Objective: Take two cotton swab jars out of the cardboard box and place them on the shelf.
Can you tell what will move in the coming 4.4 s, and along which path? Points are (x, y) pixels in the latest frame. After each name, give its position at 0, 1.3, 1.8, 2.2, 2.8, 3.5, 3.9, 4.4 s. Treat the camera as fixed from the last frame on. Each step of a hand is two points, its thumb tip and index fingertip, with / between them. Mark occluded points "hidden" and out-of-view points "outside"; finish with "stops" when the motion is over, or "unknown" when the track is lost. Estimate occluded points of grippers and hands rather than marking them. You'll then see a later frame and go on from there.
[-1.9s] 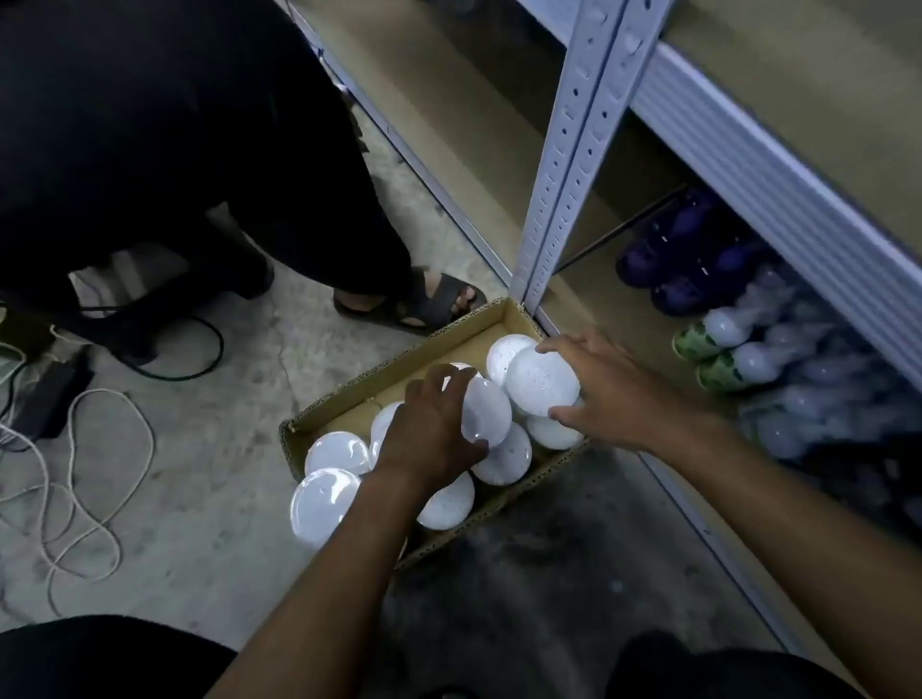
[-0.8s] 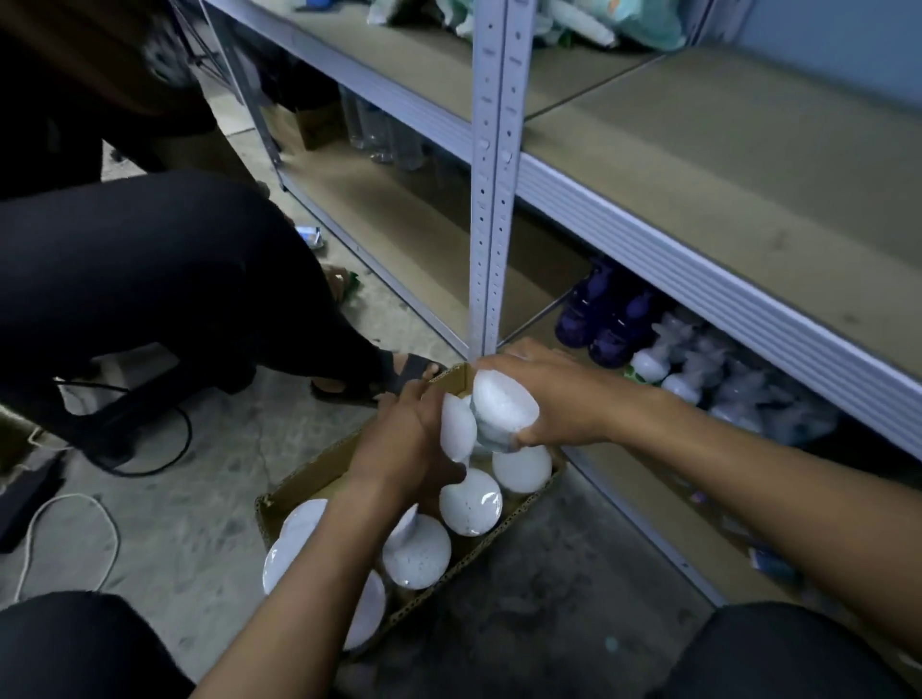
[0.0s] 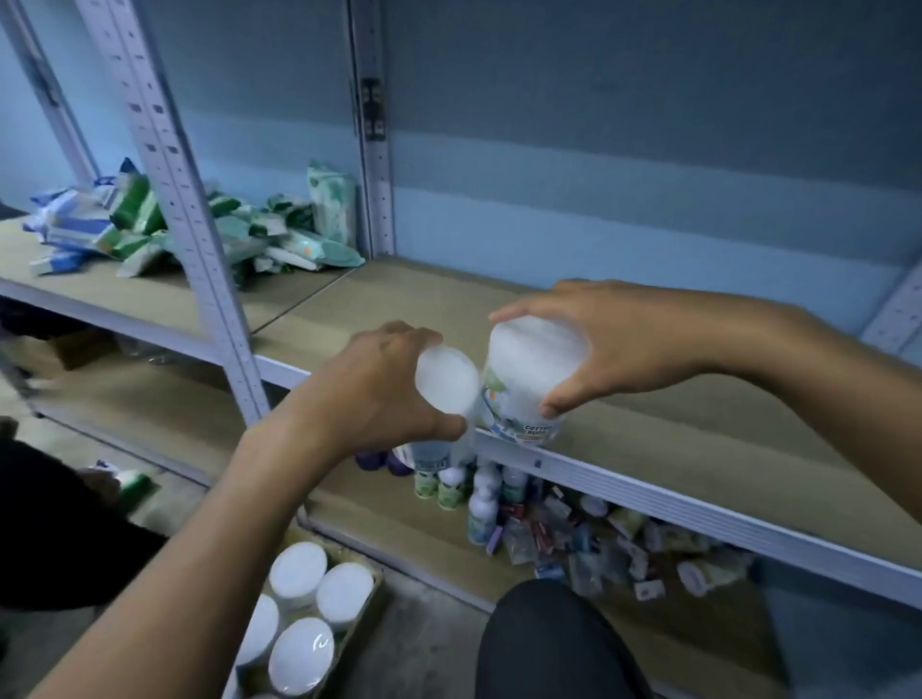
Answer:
white cotton swab jar: (441, 404) (707, 429) (731, 420) (775, 394) (783, 352) (792, 336) (791, 330) (790, 326)
white cotton swab jar: (530, 378) (872, 468) (863, 453) (869, 415) (863, 365) (861, 345) stops
left hand: (466, 426)/(447, 334) (752, 446)/(738, 357) (777, 431)/(753, 375) (807, 398)/(797, 355) (825, 355)/(801, 321) (819, 330)/(803, 306) (815, 325)/(801, 299) (792, 312)/(792, 294)
right hand: (540, 414)/(489, 316) (827, 471)/(839, 393) (851, 470)/(824, 384) (852, 424)/(851, 358) (848, 369)/(880, 330) (845, 347)/(885, 313) (844, 342)/(881, 311) (826, 330)/(870, 286)

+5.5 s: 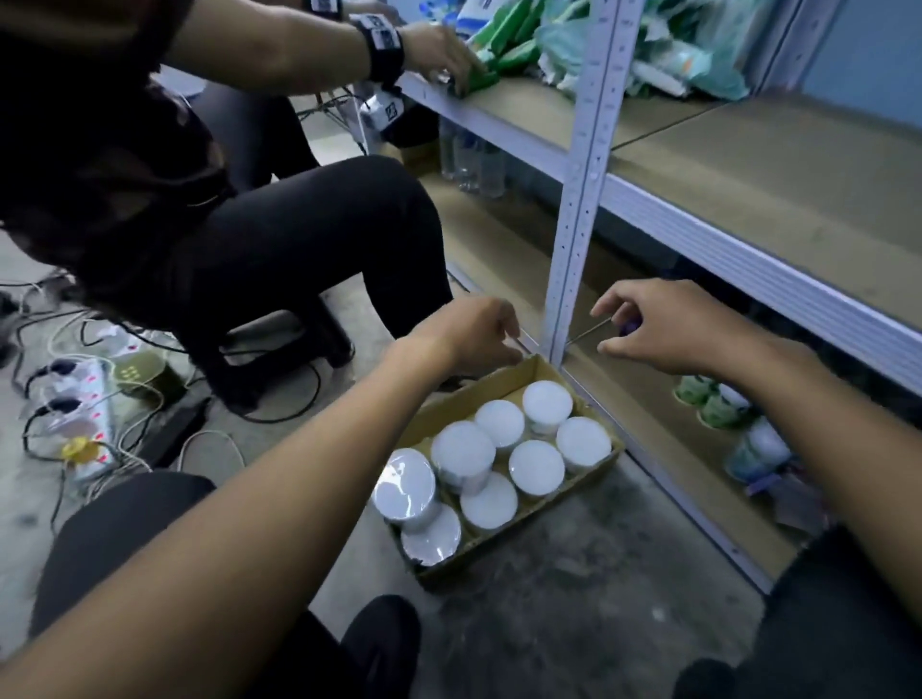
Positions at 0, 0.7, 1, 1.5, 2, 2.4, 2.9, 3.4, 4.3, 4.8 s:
white cotton swab jar: (403, 487) (411, 475) (410, 478) (413, 477) (500, 357) outside outside outside outside outside
white cotton swab jar: (462, 455) (449, 449) (441, 456) (443, 454) (561, 359) outside hidden outside outside outside
left hand: (522, 354)/(515, 335) (432, 502)/(408, 439) (430, 515)/(407, 446) (430, 511)/(406, 446) (518, 396)/(491, 308) outside outside outside outside outside
right hand: (597, 350)/(592, 318) (467, 465)/(456, 408) (459, 491)/(440, 422) (459, 475)/(442, 420) (560, 396)/(538, 326) outside outside outside outside outside

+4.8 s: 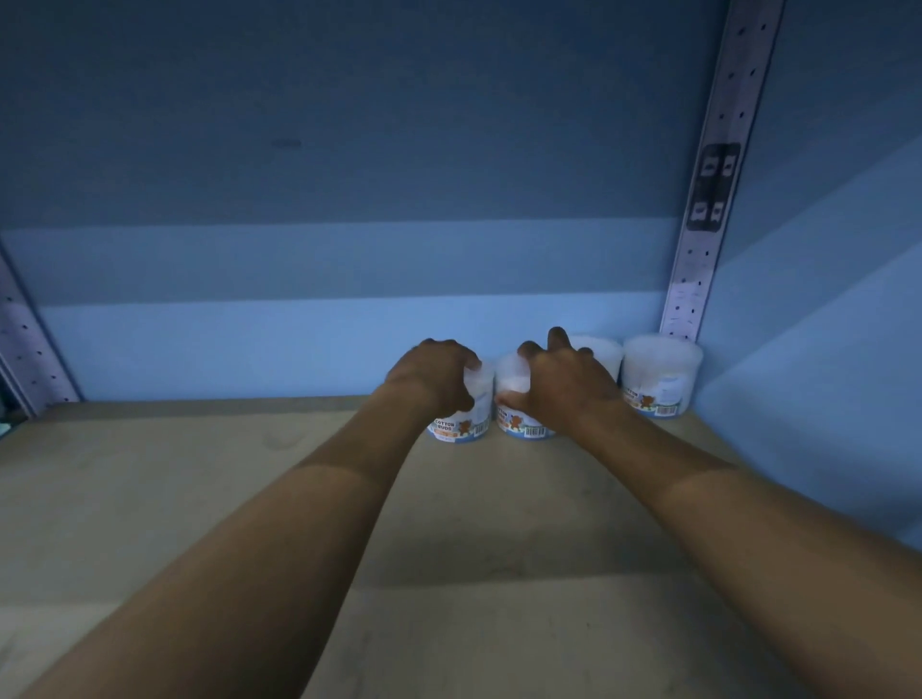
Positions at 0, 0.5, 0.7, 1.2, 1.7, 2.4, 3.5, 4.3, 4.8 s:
white cotton swab jar: (465, 402) (462, 383) (463, 383) (456, 376) stops
white cotton swab jar: (521, 398) (513, 382) (512, 380) hidden hidden hidden hidden hidden hidden
left hand: (467, 399)/(475, 355) (469, 381)/(471, 340) (469, 380)/(472, 339) (380, 415)/(390, 388) outside unknown
right hand: (497, 397)/(528, 358) (491, 376)/(522, 345) (491, 372)/(521, 347) (444, 383)/(462, 344) outside unknown

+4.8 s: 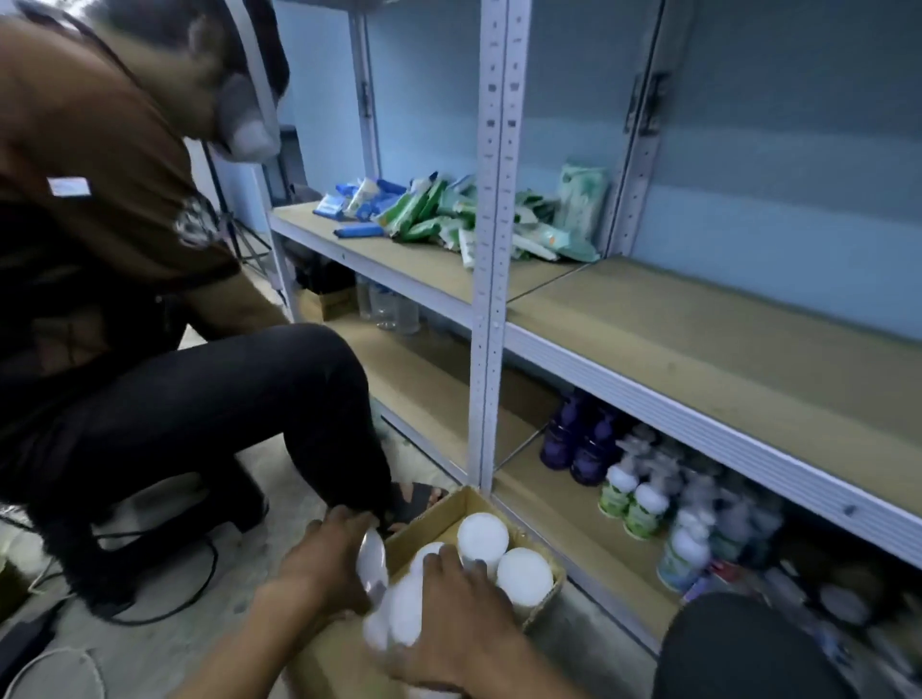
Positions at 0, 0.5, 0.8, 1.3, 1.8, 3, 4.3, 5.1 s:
white cotton swab jar: (367, 568) (778, 390) outside outside outside (901, 339) (879, 309) (870, 305)
white cotton swab jar: (402, 613) outside outside outside outside outside outside outside
left hand: (377, 594)/(381, 511) (797, 449)/(815, 340) outside outside outside (883, 319)/outside (889, 287)/(901, 275) (856, 321)/(871, 291)
right hand: (402, 629)/(426, 557) (867, 409)/(871, 369) outside outside outside outside outside (892, 339)/(917, 295)

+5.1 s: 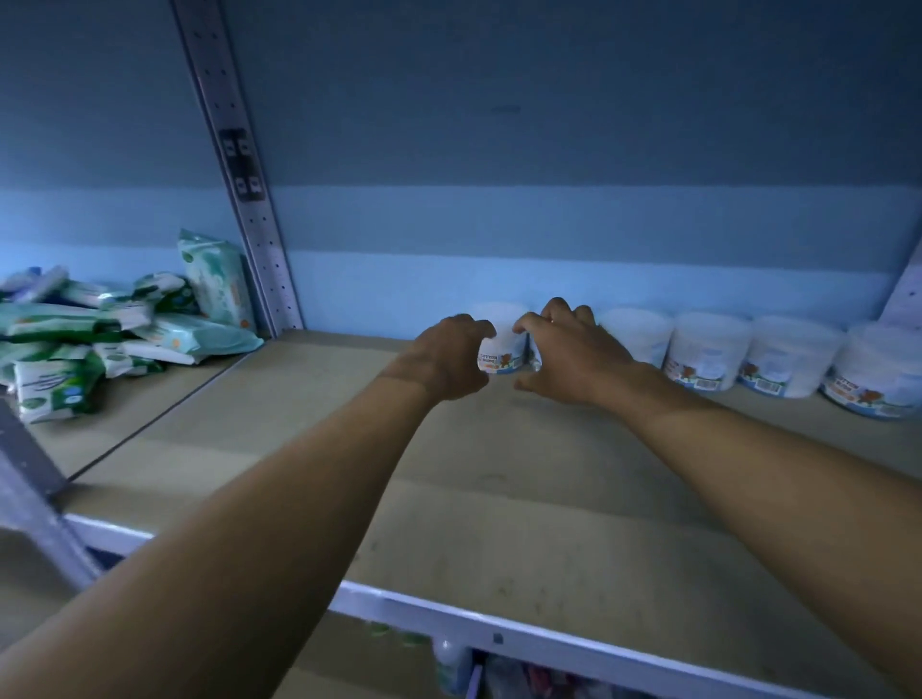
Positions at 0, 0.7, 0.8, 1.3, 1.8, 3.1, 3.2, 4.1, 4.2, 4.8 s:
left hand: (481, 370)/(488, 333) (96, 677)/(108, 584) outside outside outside outside outside outside outside outside/(60, 624)
right hand: (512, 380)/(519, 329) (169, 669)/(193, 541) outside/(105, 614) outside outside outside outside outside outside outside/(210, 655)

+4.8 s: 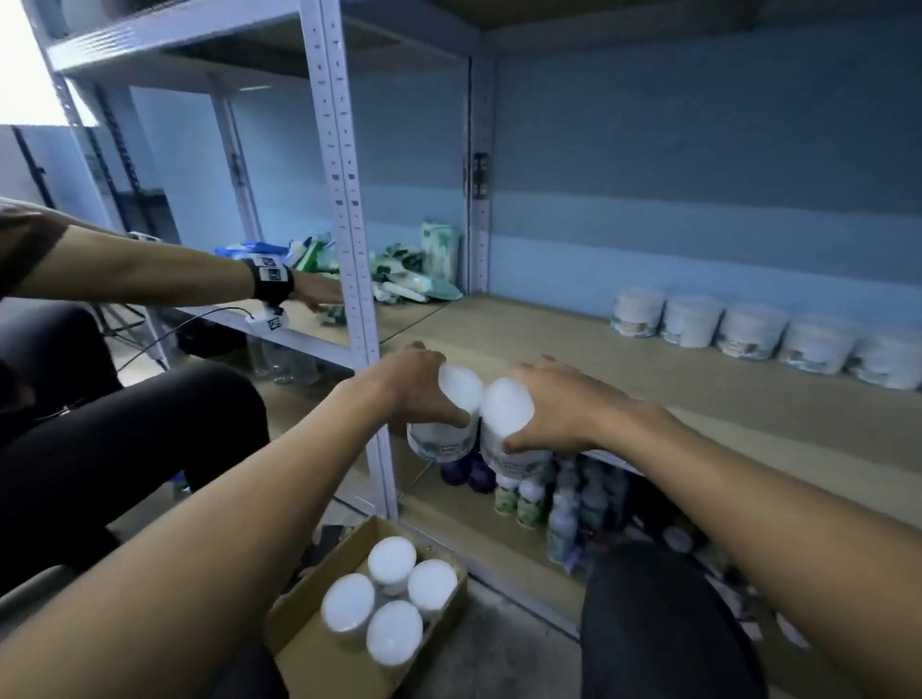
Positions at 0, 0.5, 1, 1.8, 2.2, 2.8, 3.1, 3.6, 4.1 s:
white cotton swab jar: (448, 411) (697, 405) (829, 443) (858, 433) (881, 417) (912, 399) (915, 393) (914, 389) (908, 371)
white cotton swab jar: (511, 425) (822, 437) outside outside outside outside outside outside hidden
left hand: (469, 418)/(443, 369) (727, 412)/(695, 360) (868, 444)/(847, 390) (890, 432)/outside (890, 420)/outside (920, 398)/outside (920, 392)/outside (921, 386)/outside (860, 371)/(882, 345)
right hand: (504, 450)/(506, 390) (792, 429)/(807, 370) outside outside outside outside outside outside (913, 389)/outside

